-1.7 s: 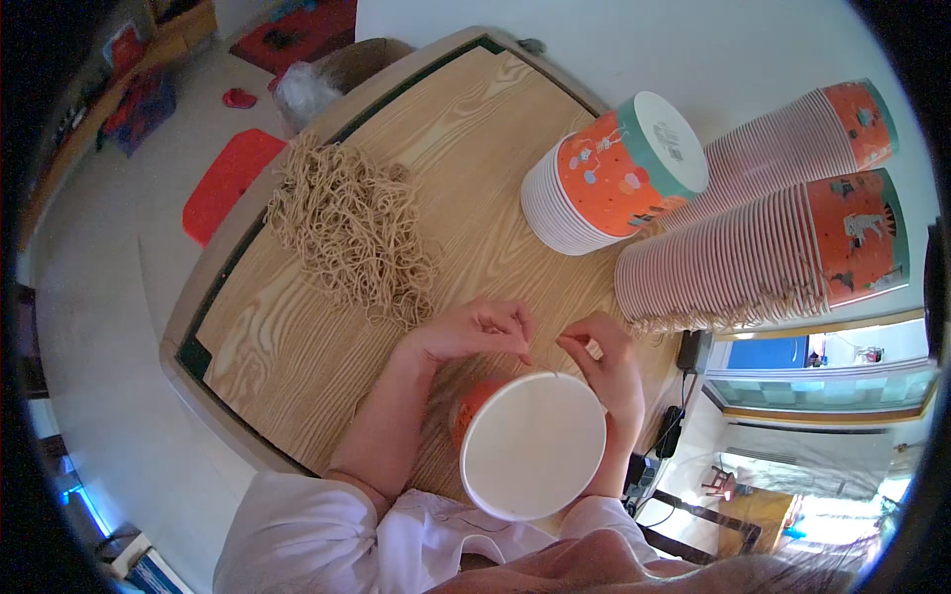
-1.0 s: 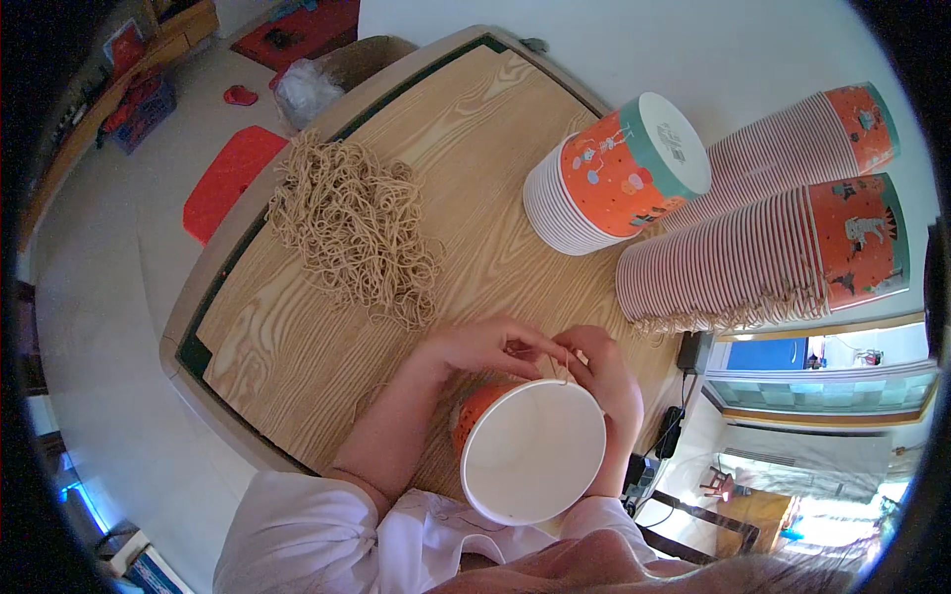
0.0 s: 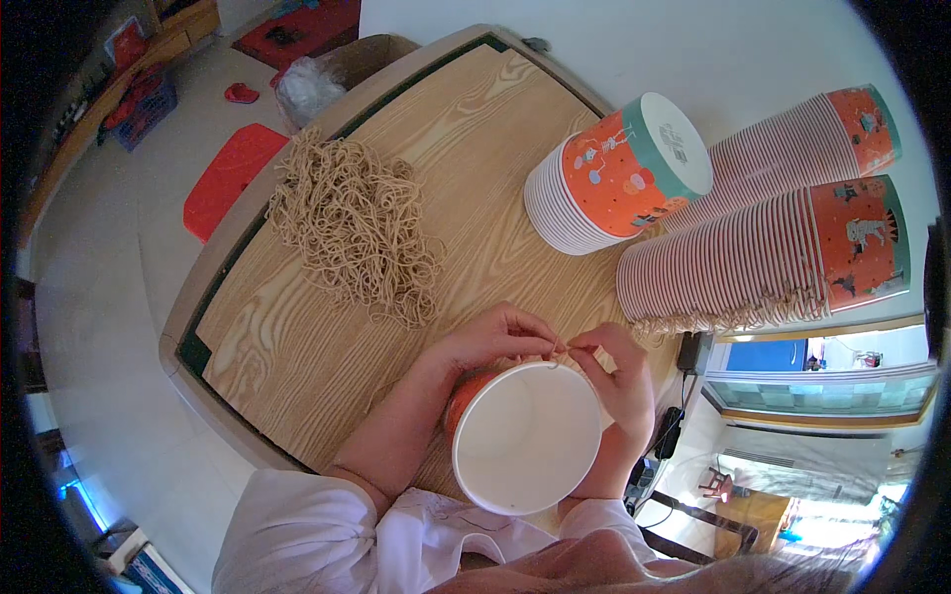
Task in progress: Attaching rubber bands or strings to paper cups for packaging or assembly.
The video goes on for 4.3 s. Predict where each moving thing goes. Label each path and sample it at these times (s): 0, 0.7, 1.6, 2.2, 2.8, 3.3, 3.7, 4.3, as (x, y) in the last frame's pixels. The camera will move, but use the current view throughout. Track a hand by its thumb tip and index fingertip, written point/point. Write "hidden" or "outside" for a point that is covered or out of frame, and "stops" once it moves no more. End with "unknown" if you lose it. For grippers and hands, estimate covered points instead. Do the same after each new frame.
left hand: (547, 349)/(558, 350) (547, 359)/(551, 352) (537, 360)/(553, 338) (524, 353)/(527, 343) (530, 358)/(540, 345) (536, 364)/(545, 353) (535, 347)/(544, 334) (540, 357)/(545, 344)
right hand: (575, 356)/(579, 347) (563, 362)/(568, 349) (572, 368)/(557, 367) stops

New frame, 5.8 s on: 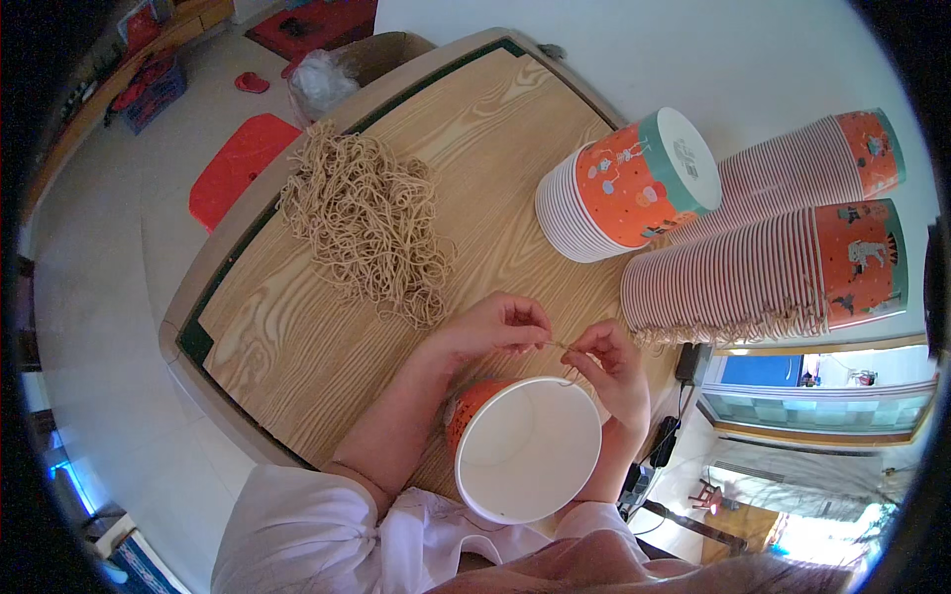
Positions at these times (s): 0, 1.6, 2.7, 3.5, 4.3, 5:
orange paper bucket with white inside: (525, 447) (525, 448) (517, 459) (515, 459) (517, 462) (518, 374)
piece of tan twine: (565, 350) (566, 352) (559, 388) (559, 388) (563, 395) (512, 327)
left hand: (543, 340)/(546, 338) (545, 339)/(551, 326) (531, 317)/(534, 306) (530, 316)/(533, 306) (527, 313)/(528, 305) (527, 325)/(559, 289)
right hand: (570, 358)/(579, 344) (555, 347)/(559, 331) (556, 384)/(559, 373) (552, 389)/(551, 380) (562, 405)/(558, 389) (581, 423)/(585, 412)

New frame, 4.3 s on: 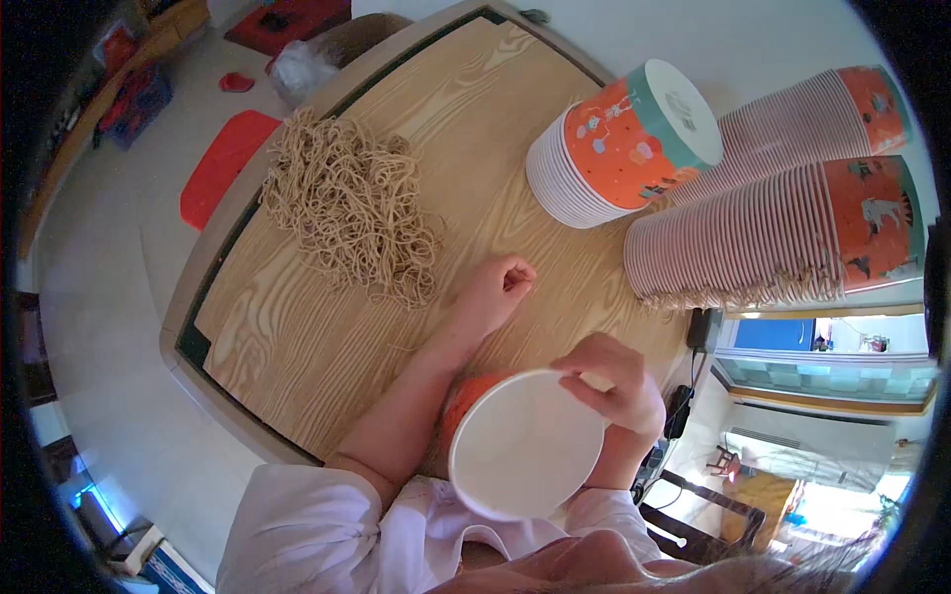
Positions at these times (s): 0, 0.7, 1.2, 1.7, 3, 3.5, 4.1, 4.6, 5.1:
orange paper bucket with white inside: (523, 443) (520, 351) (484, 351) (511, 395) stops
piece of tan twine: (566, 371) (504, 303) (493, 384) (493, 421) (524, 429) (506, 425) (491, 436) stops
left hand: (527, 286)/(528, 278) (515, 300)/(547, 259) (473, 334)/(484, 319) (529, 355)/(529, 344) (569, 366)/(559, 351) (563, 359)/(556, 347) (564, 362)/(562, 345) (557, 358)/(561, 347) (566, 366)/(572, 350)
right hand: (566, 381)/(560, 365) (587, 401)/(590, 388) (547, 317)/(561, 285) (540, 355)/(557, 319) (579, 365)/(592, 354) (576, 364)/(598, 353) (581, 367)/(601, 361) (582, 365)/(601, 357) (581, 352)/(594, 352)

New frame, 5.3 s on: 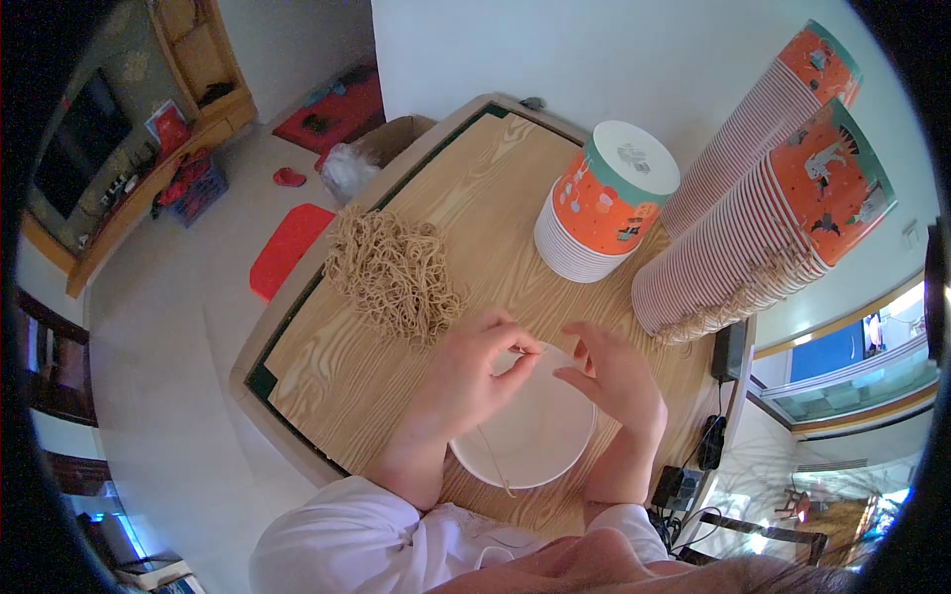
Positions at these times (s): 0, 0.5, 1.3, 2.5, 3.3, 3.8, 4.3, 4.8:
orange paper bucket with white inside: (522, 416) (521, 406) (532, 403) (528, 418) (507, 413) (492, 412) (475, 447) (529, 479)
piece of tan twine: (486, 437) (488, 434) (511, 428) (552, 370) (515, 396) (525, 362) (435, 414) (508, 413)
left hand: (532, 362)/(530, 351) (525, 352)/(521, 343) (539, 349)/(537, 340) (549, 388)/(555, 384) (530, 381)/(522, 366) (528, 382)/(522, 354) (506, 394)/(503, 378) (519, 404)/(521, 398)
right hand: (571, 352)/(576, 343) (572, 359)/(573, 346) (584, 358)/(585, 345) (567, 375)/(560, 366) (572, 326)/(572, 329) (561, 329)/(562, 327) (560, 345)/(559, 345) (558, 377)/(556, 372)

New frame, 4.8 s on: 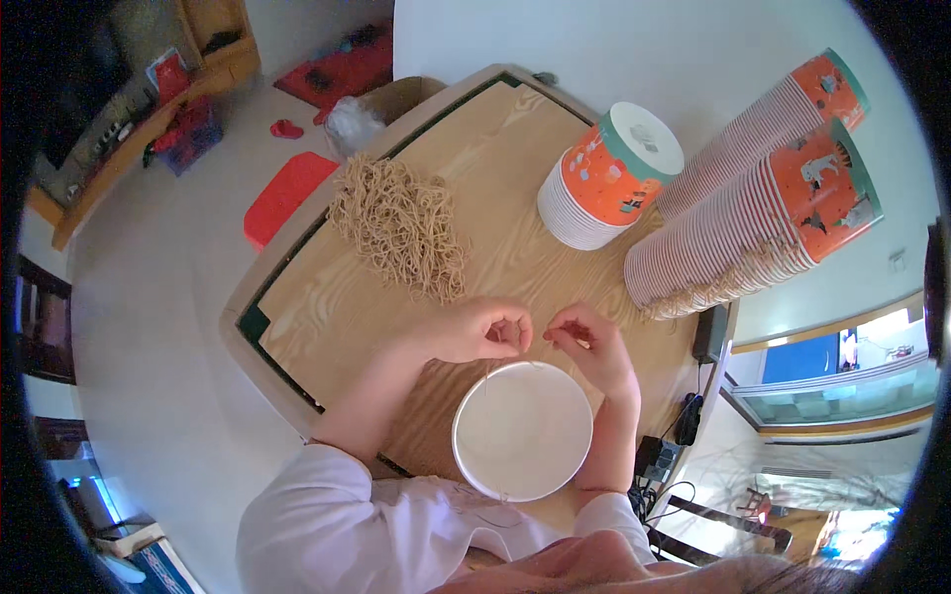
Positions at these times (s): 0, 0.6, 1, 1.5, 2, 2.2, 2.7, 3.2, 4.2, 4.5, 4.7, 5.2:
orange paper bucket with white inside: (522, 431) (524, 433) (522, 433) (506, 448) (511, 448) (511, 449) (513, 445) (517, 445) (511, 423) stops
piece of tan twine: (505, 364) (510, 396) (505, 395) (498, 417) (484, 434) (486, 434) (496, 421) (496, 419) (519, 387) stops
left hand: (517, 355)/(520, 348) (528, 356)/(541, 354) (527, 358)/(535, 358) (514, 378)/(513, 376) (511, 403)/(508, 399) (521, 401)/(519, 394) (523, 392)/(515, 390) (522, 386)/(519, 385) (539, 343)/(542, 357) (541, 356)/(546, 354) (542, 359)/(543, 354) (538, 364)/(541, 358)
right hand: (554, 333)/(553, 328) (560, 349)/(556, 339) (557, 365)/(549, 350) (545, 372)/(536, 360) (532, 406)/(527, 395) (538, 380)/(538, 371) (545, 370)/(542, 361) (540, 366)/(540, 359) (555, 369)/(560, 361) (557, 363)/(564, 354) stops

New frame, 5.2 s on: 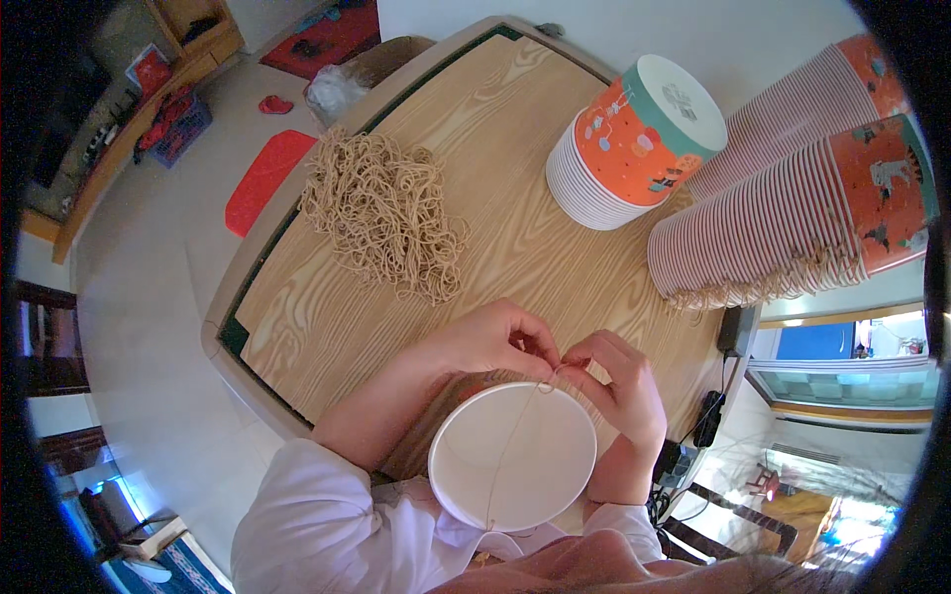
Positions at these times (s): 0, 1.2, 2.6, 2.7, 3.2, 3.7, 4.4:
piece of tan twine: (528, 405) (531, 397) (552, 406) stops
left hand: (546, 379)/(550, 369) (535, 334)/(540, 340) (543, 395)/(547, 388) (543, 395)/(546, 389) (539, 397)/(534, 392) (536, 396)/(532, 388) (543, 390)/(543, 391)
right hand: (565, 374)/(576, 362) (549, 418)/(551, 392) (564, 391)/(571, 369) (567, 392)/(573, 368) (581, 377)/(591, 366) (550, 400)/(569, 392) (570, 384)/(578, 368)

